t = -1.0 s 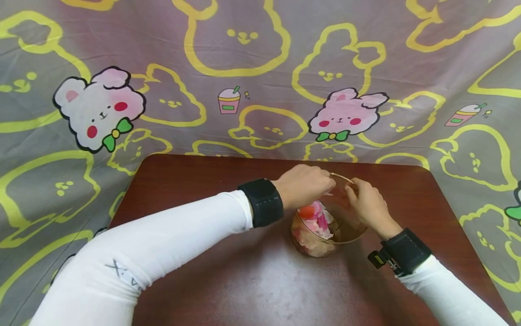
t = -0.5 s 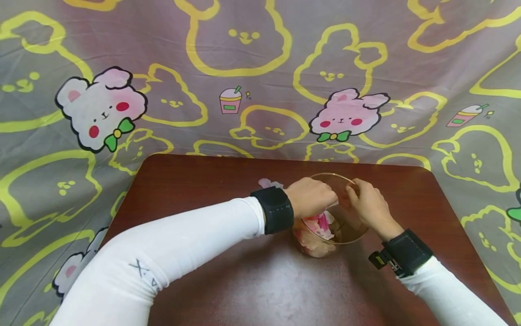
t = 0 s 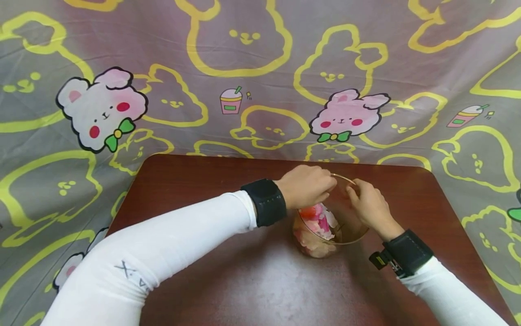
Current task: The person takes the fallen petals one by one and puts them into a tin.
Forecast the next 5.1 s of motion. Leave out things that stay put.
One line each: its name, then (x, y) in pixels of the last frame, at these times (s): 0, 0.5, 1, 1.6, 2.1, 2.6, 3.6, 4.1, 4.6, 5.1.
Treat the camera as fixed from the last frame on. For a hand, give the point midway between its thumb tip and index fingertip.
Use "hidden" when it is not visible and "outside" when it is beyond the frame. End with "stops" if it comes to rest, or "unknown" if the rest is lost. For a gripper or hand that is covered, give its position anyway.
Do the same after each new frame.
pink petal: hidden hidden hidden (262, 183) (258, 185) (271, 179) (307, 163) (331, 192) hidden hidden
pale lavender petal: (278, 187) (278, 187) (278, 187) (269, 186) (263, 188) (258, 192) stops
left hand: (314, 191) (277, 172) (262, 180) (251, 195) (246, 194) (245, 190) (294, 166) (316, 193) (312, 206) (310, 178)

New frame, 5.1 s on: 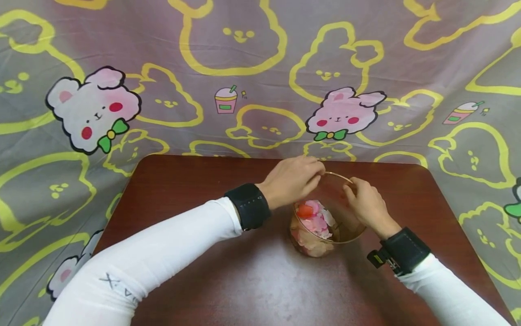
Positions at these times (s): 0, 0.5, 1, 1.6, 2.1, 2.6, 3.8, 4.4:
pale lavender petal: (254, 192) (254, 192) (254, 192) (252, 198) (253, 189) (279, 151) hidden hidden
left hand: (306, 177) (260, 175) (245, 191) (240, 197) (242, 188) (272, 155) (306, 208) unknown

